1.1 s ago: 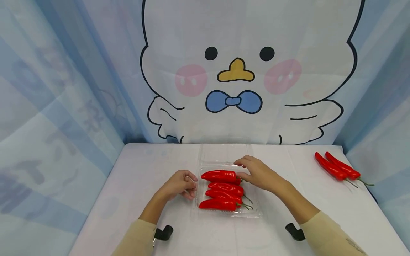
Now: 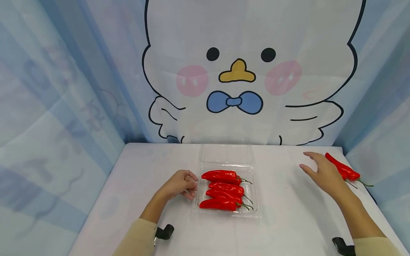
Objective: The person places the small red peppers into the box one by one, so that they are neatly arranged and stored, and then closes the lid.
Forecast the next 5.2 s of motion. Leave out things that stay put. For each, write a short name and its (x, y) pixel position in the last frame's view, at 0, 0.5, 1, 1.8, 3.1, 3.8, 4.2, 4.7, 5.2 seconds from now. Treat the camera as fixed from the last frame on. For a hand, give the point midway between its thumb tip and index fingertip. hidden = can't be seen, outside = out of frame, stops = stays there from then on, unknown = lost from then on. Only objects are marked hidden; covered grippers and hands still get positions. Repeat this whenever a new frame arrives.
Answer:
red pepper: (329, 168) (328, 167) (328, 167) (326, 169) (320, 168) (320, 167) (314, 165) (297, 162) (280, 162)
right hand: (301, 160) (327, 167) (331, 167) (330, 169) (323, 171) (322, 170) (315, 167) (297, 165) (280, 163)

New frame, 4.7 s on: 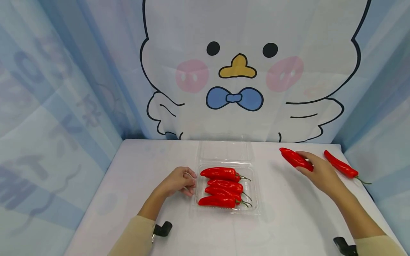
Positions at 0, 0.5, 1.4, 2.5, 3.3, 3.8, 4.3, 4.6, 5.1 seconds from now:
red pepper: (297, 160) (280, 159) (245, 165) (220, 179) (218, 181) stops
right hand: (297, 162) (280, 160) (247, 166) (224, 179) (220, 181) (221, 182) (221, 183) (221, 182) (226, 181)

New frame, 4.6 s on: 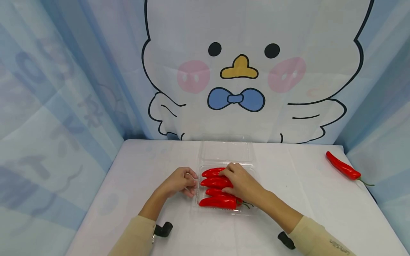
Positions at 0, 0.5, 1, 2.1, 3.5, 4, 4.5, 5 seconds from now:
right hand: (222, 183) (227, 182) (242, 175) (305, 162) unknown

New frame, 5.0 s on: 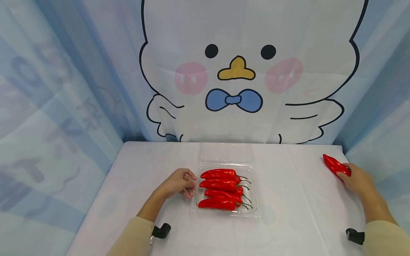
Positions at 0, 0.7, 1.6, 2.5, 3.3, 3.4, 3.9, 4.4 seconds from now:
red pepper: hidden (336, 167) (333, 169) (301, 165) (267, 172) (263, 172) (241, 179) (226, 185)

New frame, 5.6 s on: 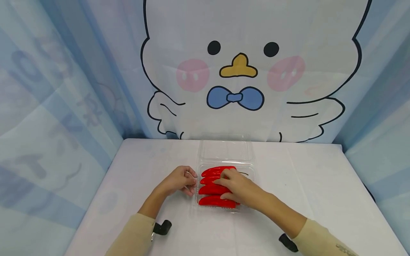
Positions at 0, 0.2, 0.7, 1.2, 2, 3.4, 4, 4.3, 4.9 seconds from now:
clear plastic box with hinged lid: (227, 179) (227, 179) (227, 179) (227, 179) (227, 179) (227, 179) (227, 178) (227, 177) (228, 168)
right hand: (218, 191) (218, 191) (218, 190) (224, 182) (243, 158) (251, 148) (252, 145) (252, 143) (255, 136)

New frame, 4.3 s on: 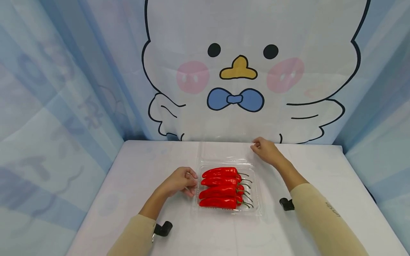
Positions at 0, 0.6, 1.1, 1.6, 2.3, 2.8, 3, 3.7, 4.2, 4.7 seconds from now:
clear plastic box with hinged lid: (227, 178) (228, 170) (229, 169) (229, 171) (229, 177) stops
left hand: (199, 180) (200, 177) (201, 176) (201, 174) (199, 171) (197, 169) (198, 178) (201, 193) (201, 196) (201, 200)
right hand: (253, 145) (256, 138) (258, 138) (262, 146) (266, 166) (265, 175) (265, 178) (267, 181) (265, 197) (265, 201)

